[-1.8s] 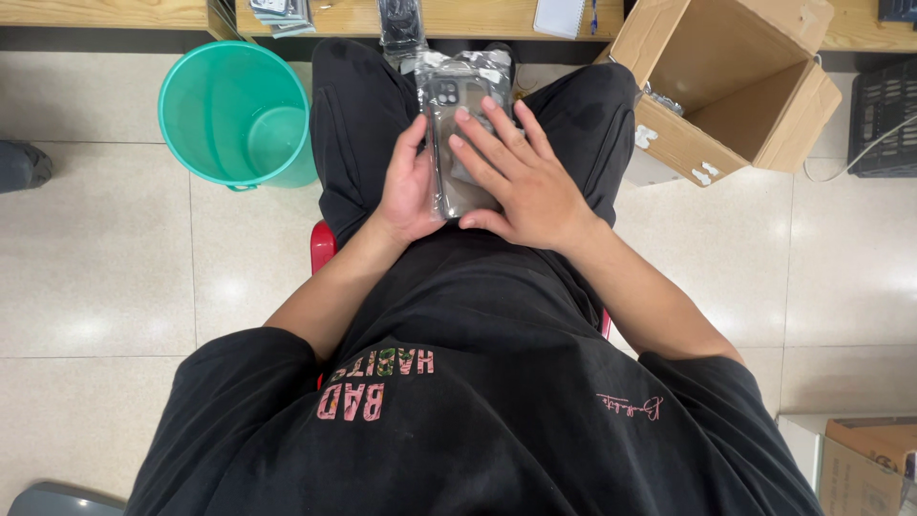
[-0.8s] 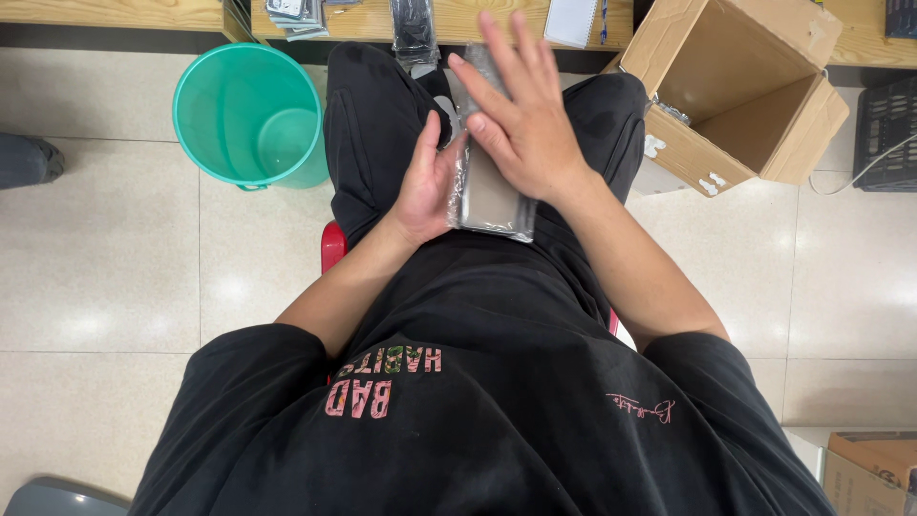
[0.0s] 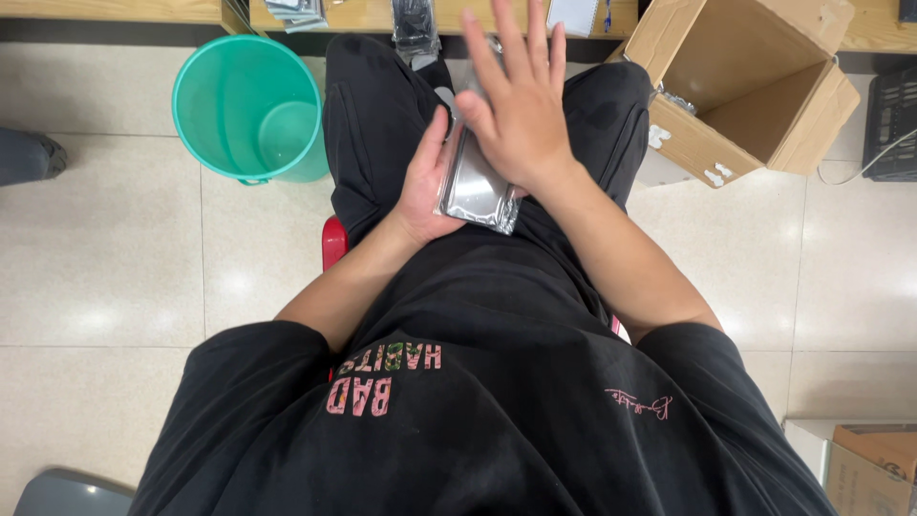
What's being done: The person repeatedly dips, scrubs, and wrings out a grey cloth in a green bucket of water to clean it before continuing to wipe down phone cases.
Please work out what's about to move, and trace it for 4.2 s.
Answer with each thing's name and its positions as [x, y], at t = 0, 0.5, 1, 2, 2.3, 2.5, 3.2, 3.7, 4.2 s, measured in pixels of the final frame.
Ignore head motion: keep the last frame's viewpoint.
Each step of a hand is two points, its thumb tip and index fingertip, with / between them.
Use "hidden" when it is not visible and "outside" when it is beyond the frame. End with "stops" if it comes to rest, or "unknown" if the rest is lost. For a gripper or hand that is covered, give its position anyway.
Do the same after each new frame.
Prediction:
dark phone case in clear plastic bag: [484, 155] [474, 130] [483, 124] [471, 94] [491, 136] [465, 78] [453, 76] [480, 121] [460, 86]
grey cloth: [479, 98] [478, 112] [478, 124] [444, 140] hidden hidden hidden hidden hidden
left hand: [448, 115]/[511, 113] [434, 114]/[482, 109] [434, 114]/[483, 112] [399, 94]/[453, 99] [416, 100]/[493, 76] [379, 87]/[455, 79] [363, 79]/[455, 67] [380, 95]/[473, 57] [388, 85]/[466, 54]
right hand: [461, 106]/[470, 23] [472, 163]/[484, 92] [462, 226]/[433, 144] [426, 200]/[395, 139] [462, 47]/outside [423, 186]/[402, 125] [419, 162]/[399, 114] [459, 13]/[450, 17] [415, 141]/[398, 84]

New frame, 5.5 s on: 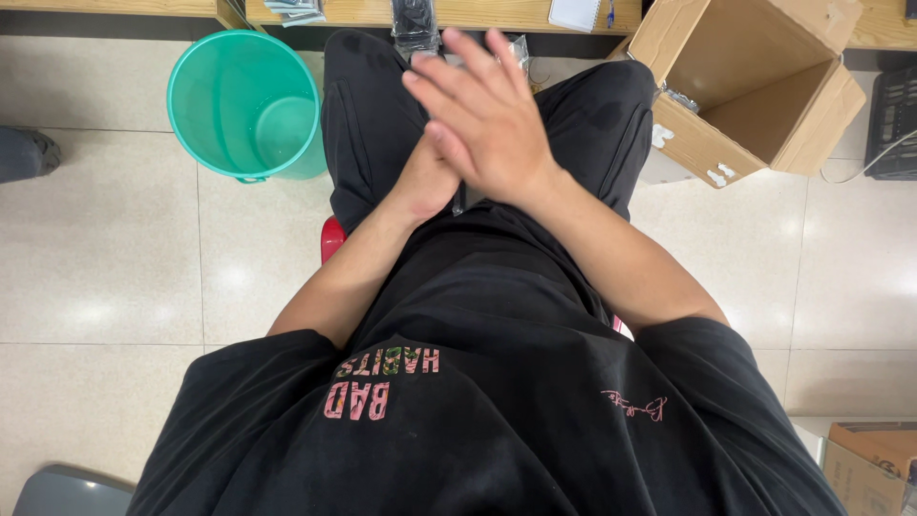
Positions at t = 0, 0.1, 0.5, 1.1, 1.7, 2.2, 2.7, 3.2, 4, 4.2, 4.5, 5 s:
dark phone case in clear plastic bag: [484, 126] [481, 174] [489, 126] [478, 142] [468, 126] [454, 107] [433, 95] [482, 136] [487, 177] [443, 128] [457, 106] [471, 132]
grey cloth: hidden hidden [558, 58] [524, 77] [509, 88] [507, 110] [503, 102] [547, 65] [512, 103] [527, 134] [575, 115] [555, 107]
left hand: [484, 138]/[497, 106] [494, 146]/[488, 144] [488, 133]/[479, 55] [498, 109]/[505, 107] [467, 60]/[468, 58] [435, 44]/[434, 44] [387, 10]/[382, 17] [478, 81]/[481, 81] [488, 123]/[463, 134] [402, 44]/[382, 62] [372, 59]/[375, 82] [406, 136]/[458, 117]
right hand: [432, 132]/[408, 82] [450, 108]/[427, 62] [589, 23]/[537, 10] [573, 39]/[507, 54] [480, 103]/[495, 80] [480, 125]/[497, 105] [473, 116]/[489, 102] [565, 40]/[543, 26] [483, 125]/[496, 90] [499, 158]/[510, 125] [555, 120]/[568, 96] [533, 113]/[545, 93]

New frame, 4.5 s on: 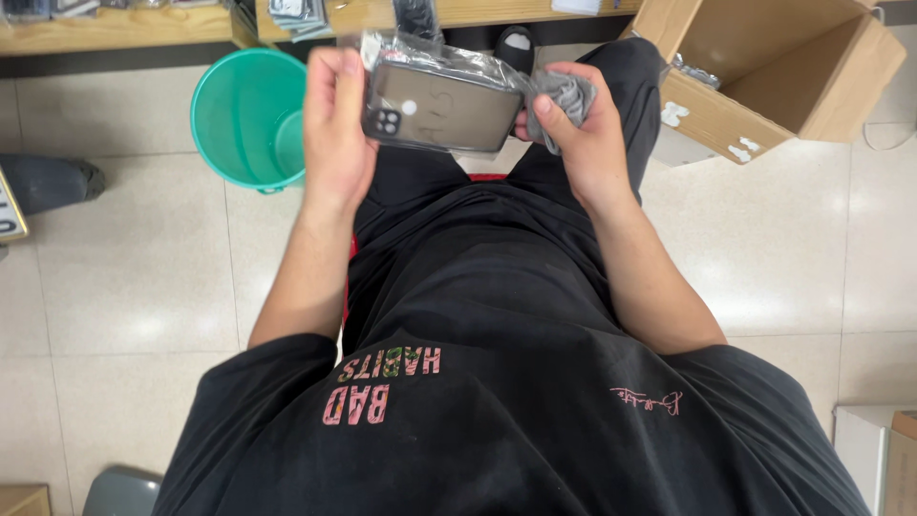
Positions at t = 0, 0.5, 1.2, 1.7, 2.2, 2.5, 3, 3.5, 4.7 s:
dark phone case in clear plastic bag: [441, 103] [459, 128] [468, 107] [475, 74] [482, 35] [493, 51] [488, 22] [484, 4] [487, 33]
grey cloth: [562, 100] [542, 95] [454, 151] [434, 148] [445, 86] outside outside [468, 26] outside
left hand: [353, 66]/[359, 87] [394, 137]/[447, 114] [440, 172]/[446, 114] [371, 134]/[448, 67] [431, 115]/[458, 53] [507, 117]/[500, 21] [444, 16]/outside outside [531, 28]/outside
right hand: [541, 107]/[554, 82] [519, 103]/[531, 81] [447, 184]/[424, 105] [427, 194]/[401, 123] [441, 114]/[451, 25] outside outside [466, 20]/outside outside

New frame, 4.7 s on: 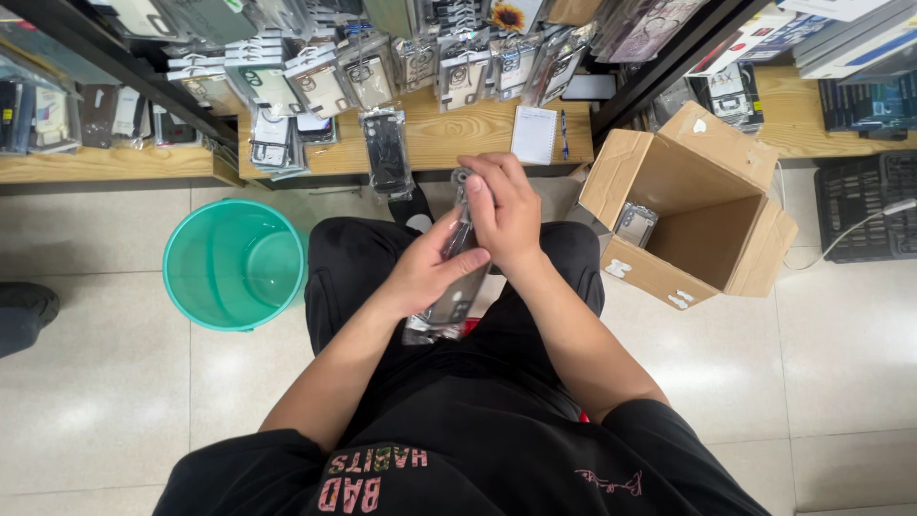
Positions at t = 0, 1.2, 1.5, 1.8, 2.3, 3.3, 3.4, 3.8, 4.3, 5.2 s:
dark phone case in clear plastic bag: [453, 265] [415, 204] [444, 204] [440, 227] [437, 236] [426, 247] [412, 236] [407, 219] [453, 235] [452, 218]
grey cloth: [464, 183] [454, 246] [444, 241] [453, 214] [433, 221] [453, 220] [446, 236] [470, 245] [531, 191] [413, 260]
left hand: [491, 266]/[485, 210] [397, 163]/[348, 148] [410, 201]/[442, 167] [423, 219]/[445, 183] [411, 243]/[455, 216] [402, 217]/[414, 200] [375, 204]/[393, 186] [365, 198]/[378, 178] [429, 247]/[439, 227] [384, 241]/[427, 220]
right hand: [473, 190]/[462, 166] [437, 251]/[453, 235] [428, 268]/[442, 221] [453, 212]/[475, 167] [426, 232]/[448, 180] [440, 223]/[447, 198] [433, 242]/[440, 217] [456, 256]/[460, 227] [527, 201]/[554, 168] [403, 290]/[401, 239]

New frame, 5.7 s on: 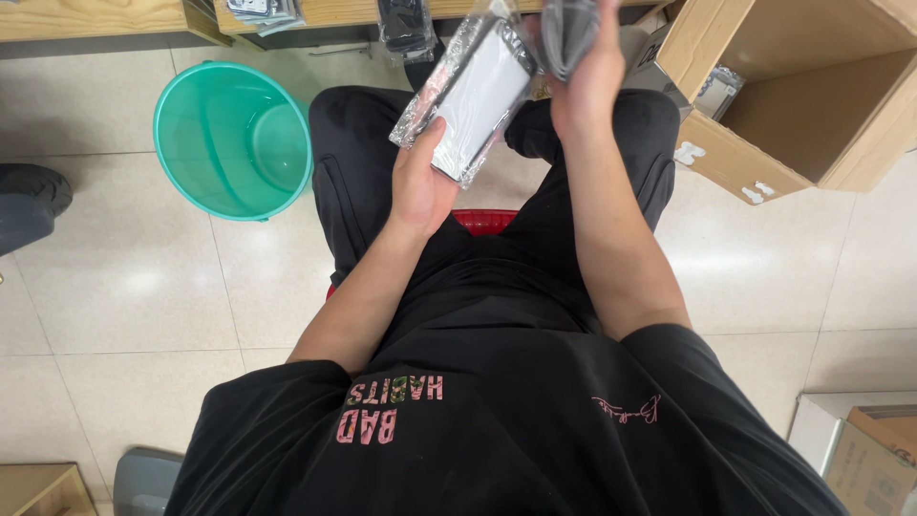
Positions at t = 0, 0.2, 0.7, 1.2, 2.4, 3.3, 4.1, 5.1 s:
dark phone case in clear plastic bag: [474, 97] [463, 87] [473, 104] [455, 67] [466, 123] [470, 183] [462, 160] [443, 136]
grey cloth: [567, 34] [509, 98] [503, 31] [471, 118] [484, 77] [432, 95] [515, 61] [455, 112]
left hand: [445, 128]/[449, 89] [428, 108]/[430, 67] [429, 125]/[455, 86] [414, 109]/[424, 74] [432, 98]/[441, 49] [431, 115]/[467, 89] [453, 115]/[457, 70] [420, 92]/[462, 98]
right hand: [613, 1]/[570, 6] [541, 68]/[549, 30] outside/[514, 4] [433, 141]/[495, 89] [465, 103]/[519, 23] [437, 97]/[441, 51] [565, 36]/[514, 37] [443, 215]/[424, 135]

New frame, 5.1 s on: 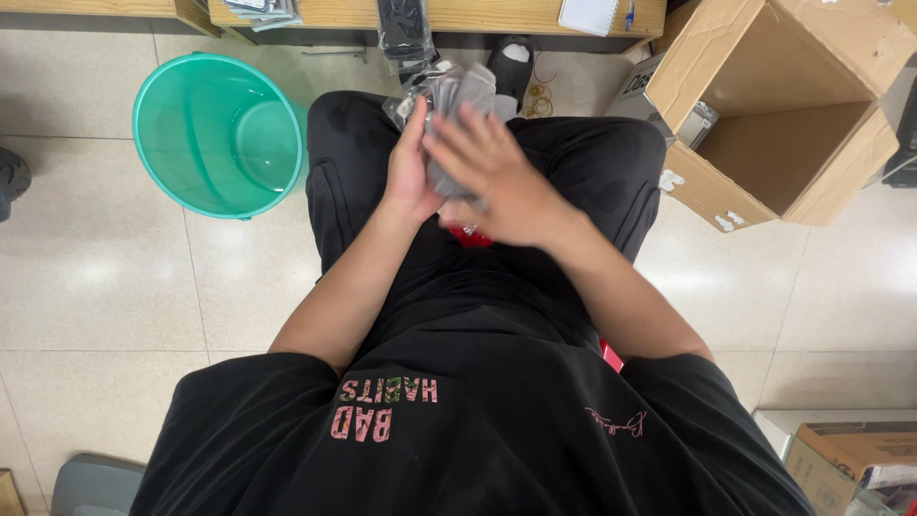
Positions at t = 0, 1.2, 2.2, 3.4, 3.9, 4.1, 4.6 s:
dark phone case in clear plastic bag: [447, 151] [448, 137] [435, 130] [478, 180] [482, 174] [486, 180] [481, 194]
grey cloth: [461, 129] [452, 139] [462, 145] [474, 97] [536, 95] [524, 92] [486, 125]
left hand: [427, 106]/[467, 116] [436, 114]/[473, 108] [439, 119]/[468, 119] [497, 157]/[498, 110] [481, 152]/[492, 119] [492, 157]/[501, 134] [494, 169]/[505, 137]
right hand: [442, 228]/[430, 149] [430, 217]/[453, 145] [501, 153]/[490, 107] [501, 94]/[484, 81] [580, 67]/[536, 88] [584, 53]/[533, 53] [505, 96]/[515, 142]

